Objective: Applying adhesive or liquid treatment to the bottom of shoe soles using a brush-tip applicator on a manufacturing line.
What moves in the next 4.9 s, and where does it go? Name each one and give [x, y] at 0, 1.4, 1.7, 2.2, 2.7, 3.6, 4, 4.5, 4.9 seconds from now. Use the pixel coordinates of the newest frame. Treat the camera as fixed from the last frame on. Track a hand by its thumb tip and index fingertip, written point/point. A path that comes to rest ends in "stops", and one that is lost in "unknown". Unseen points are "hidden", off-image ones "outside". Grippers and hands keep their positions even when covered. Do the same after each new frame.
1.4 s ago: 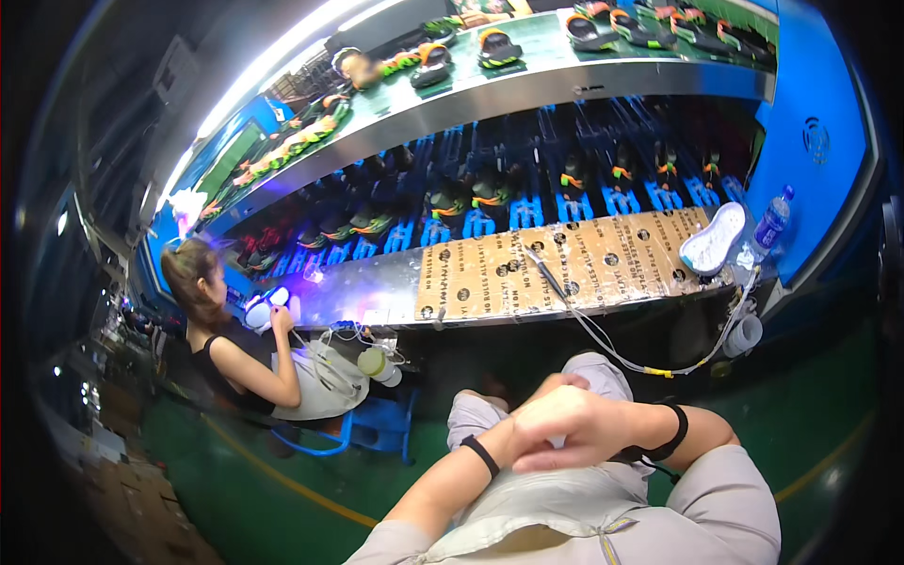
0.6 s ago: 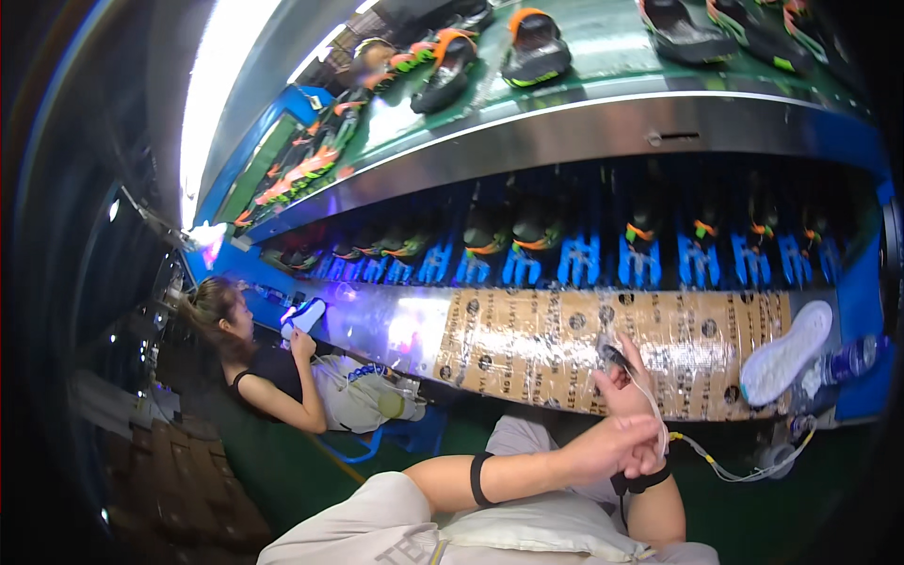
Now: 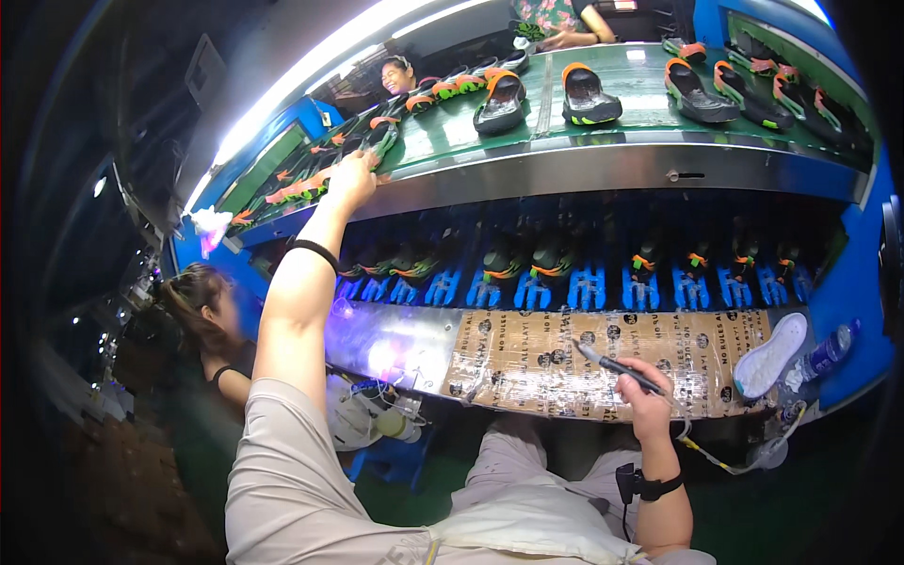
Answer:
brush-tip applicator with tube: [616, 367] [564, 407] [541, 393] [534, 390] [538, 427] [491, 433] [485, 430] [476, 450] [492, 437]
black sole with orange-green trim: [379, 140] [512, 407] [522, 419] [522, 422] [508, 413] [476, 408] [445, 381] [412, 357] [467, 338]
left hand: [383, 174]/[374, 158] [472, 379]/[525, 373] [484, 391]/[530, 383] [486, 393]/[528, 384] [473, 384]/[516, 379] [445, 381]/[481, 377] [416, 361]/[469, 358] [371, 339]/[429, 326] [409, 305]/[475, 289]
right hand: [619, 379]/[620, 363] [563, 412]/[563, 401] [532, 396]/[533, 387] [523, 393]/[527, 383] [522, 437]/[521, 423] [482, 443]/[473, 429] [472, 445]/[470, 437] [467, 462]/[451, 442] [481, 454]/[470, 438]

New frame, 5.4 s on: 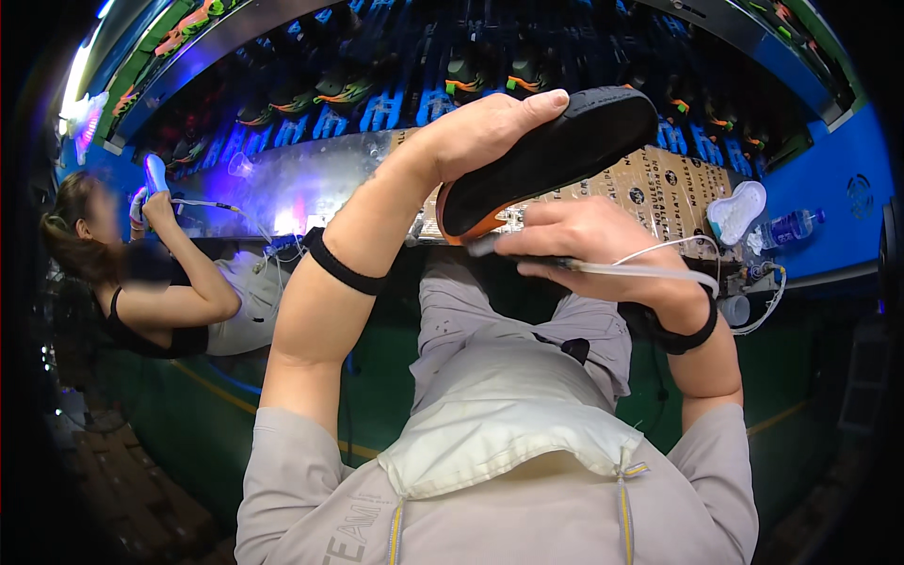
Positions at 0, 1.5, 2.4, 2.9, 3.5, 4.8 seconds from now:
brush-tip applicator with tube: [528, 254] [529, 253] [534, 255] [563, 222] [505, 206] [463, 259]
black sole with orange-green trim: [544, 158] [514, 133] [479, 134] [453, 246] [492, 234] [435, 206]
left hand: [560, 82]/[564, 137] [456, 70]/[516, 83] [437, 70]/[499, 96] [405, 237]/[469, 238] [455, 230]/[498, 213] [405, 226]/[462, 200]
right hand: [525, 261]/[502, 239] [519, 273]/[507, 246] [532, 276]/[515, 249] [558, 225]/[551, 215] [493, 202]/[496, 185] [461, 252]/[446, 232]

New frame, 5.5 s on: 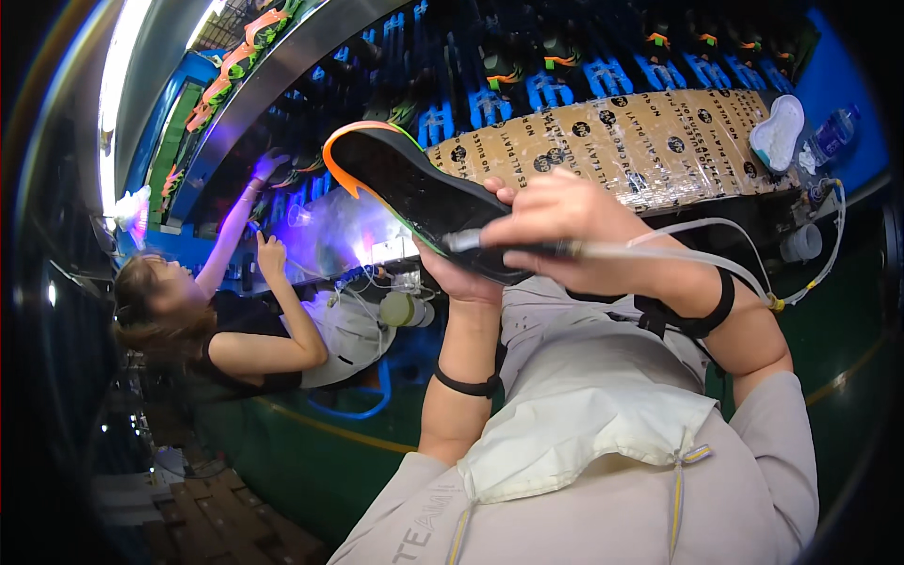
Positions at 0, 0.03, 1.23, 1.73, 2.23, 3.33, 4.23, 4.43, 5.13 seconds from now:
brush-tip applicator with tube: [517, 243] [525, 264] [587, 271] [584, 264] [575, 264] [573, 255] [616, 191] [601, 152] [635, 153]
black sole with orange-green trim: [424, 198] [420, 199] [554, 142] [573, 149] [542, 141] [566, 142] [527, 176] [552, 207] [483, 219]
left hand: [405, 220]/[460, 178] [402, 222]/[456, 179] [470, 139]/[517, 133] [501, 128]/[537, 134] [470, 136]/[527, 134] [492, 135]/[539, 134] [485, 170]/[539, 164] [513, 197]/[572, 194] [450, 234]/[502, 207]
right hand: [515, 277]/[494, 255] [517, 287]/[498, 269] [584, 288]/[553, 268] [585, 290]/[552, 271] [574, 285]/[551, 267] [576, 282]/[558, 263] [619, 204]/[601, 184] [595, 171]/[588, 150] [633, 157]/[627, 144]

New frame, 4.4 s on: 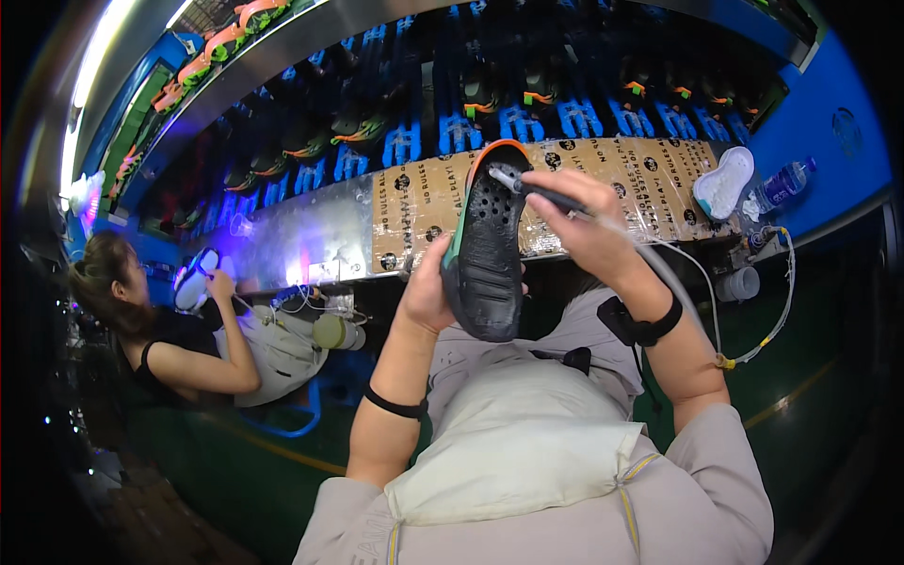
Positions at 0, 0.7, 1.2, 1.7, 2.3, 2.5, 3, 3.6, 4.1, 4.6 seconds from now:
brush-tip applicator with tube: [540, 194] [576, 194] [571, 200] [573, 203] [572, 208] [572, 207] [572, 211] [568, 202] [552, 211] [490, 212]
black sole with orange-green trim: [487, 240] [419, 246] [445, 207] outside outside outside outside outside hidden hidden
black sole with orange-green trim: hidden [226, 29] [226, 29] [226, 29] [242, 22] [228, 40] [281, 4] [264, 28] [428, 247] [476, 269]
left hand: [449, 229]/[507, 231] [385, 258]/[439, 237] [380, 205]/[453, 198] outside [258, 35]/[234, 45] [235, 43]/[213, 64] [284, 1]/outside [267, 40]/[265, 37] [380, 234]/[432, 206] [420, 244]/[471, 217]
right hand: [531, 212]/[527, 191] [573, 199]/[569, 186] [569, 204]/[567, 190] [569, 208]/[567, 195] [571, 214]/[570, 198] [573, 216]/[571, 201] [569, 214]/[568, 198] [563, 207]/[565, 190] [549, 213]/[543, 204] [481, 214]/[473, 208]

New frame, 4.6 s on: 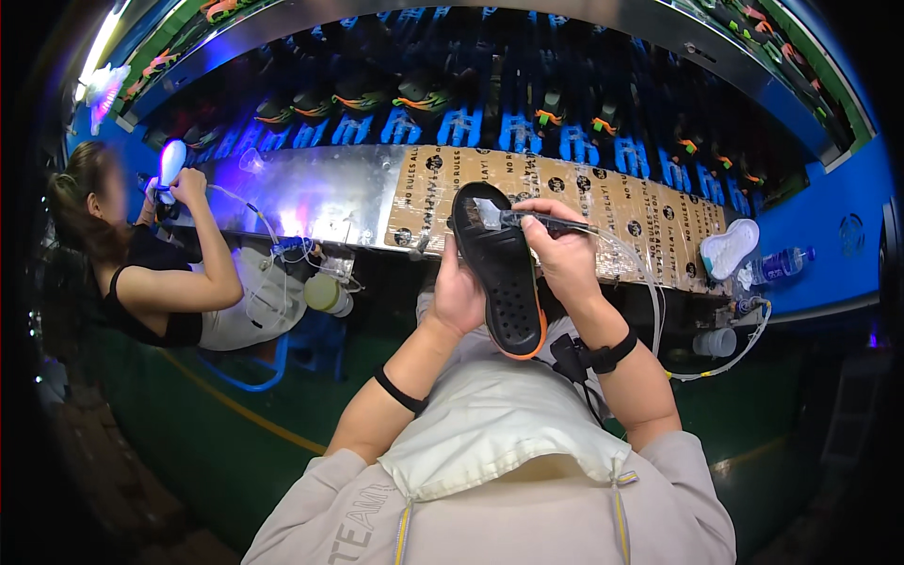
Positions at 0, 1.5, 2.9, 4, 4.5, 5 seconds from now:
brush-tip applicator with tube: [531, 220] [508, 261] [530, 240] [587, 222] [532, 210] [506, 281]
black sole with orange-green trim: [499, 270] [461, 247] [514, 144] [421, 211] [485, 252] [487, 244]
left hand: [448, 231]/[505, 219] [409, 211]/[468, 195] [453, 64]/[529, 85] [355, 182]/[423, 183] [457, 253]/[505, 246] [452, 240]/[493, 228]
right hand: [523, 221]/[515, 212] [501, 274]/[489, 255] [519, 270]/[499, 244] [581, 230]/[574, 215] [521, 212]/[517, 204] [501, 284]/[499, 272]

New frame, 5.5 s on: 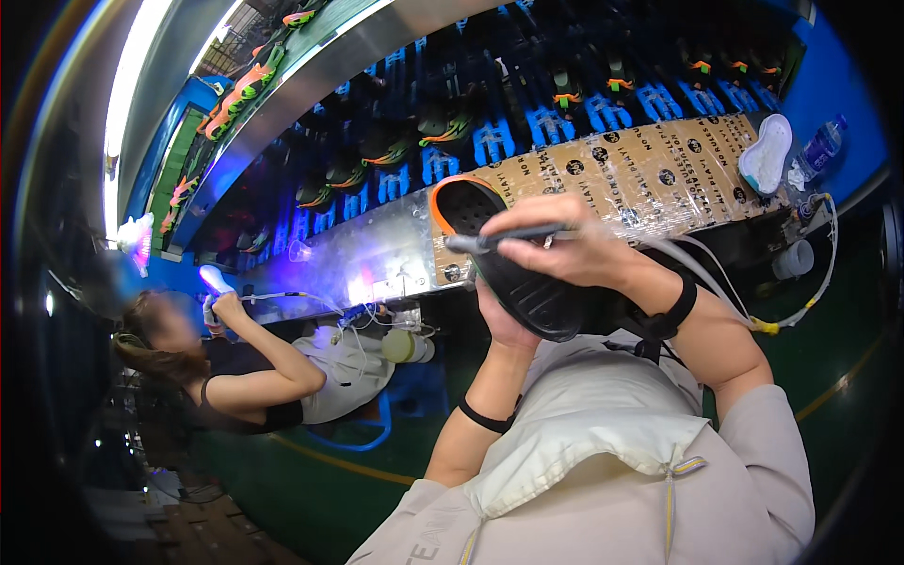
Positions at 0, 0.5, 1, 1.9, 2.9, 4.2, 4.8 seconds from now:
brush-tip applicator with tube: [511, 237] [508, 270] [511, 259] [558, 289] [587, 282] [593, 298] [588, 252]
black sole with orange-green trim: [506, 261] [487, 246] [452, 239] [437, 192] [556, 208] [564, 205] [555, 220]
left hand: [474, 264]/[516, 227] [459, 262]/[497, 223] [433, 259]/[476, 221] [387, 227]/[480, 180] [527, 181]/[554, 188] [516, 179]/[553, 179] [519, 202]/[554, 207]
right hand: [511, 246]/[492, 228] [504, 279]/[486, 269] [513, 294]/[487, 278] [559, 314]/[534, 299] [591, 299]/[560, 288] [585, 312]/[558, 299] [588, 276]/[570, 260]

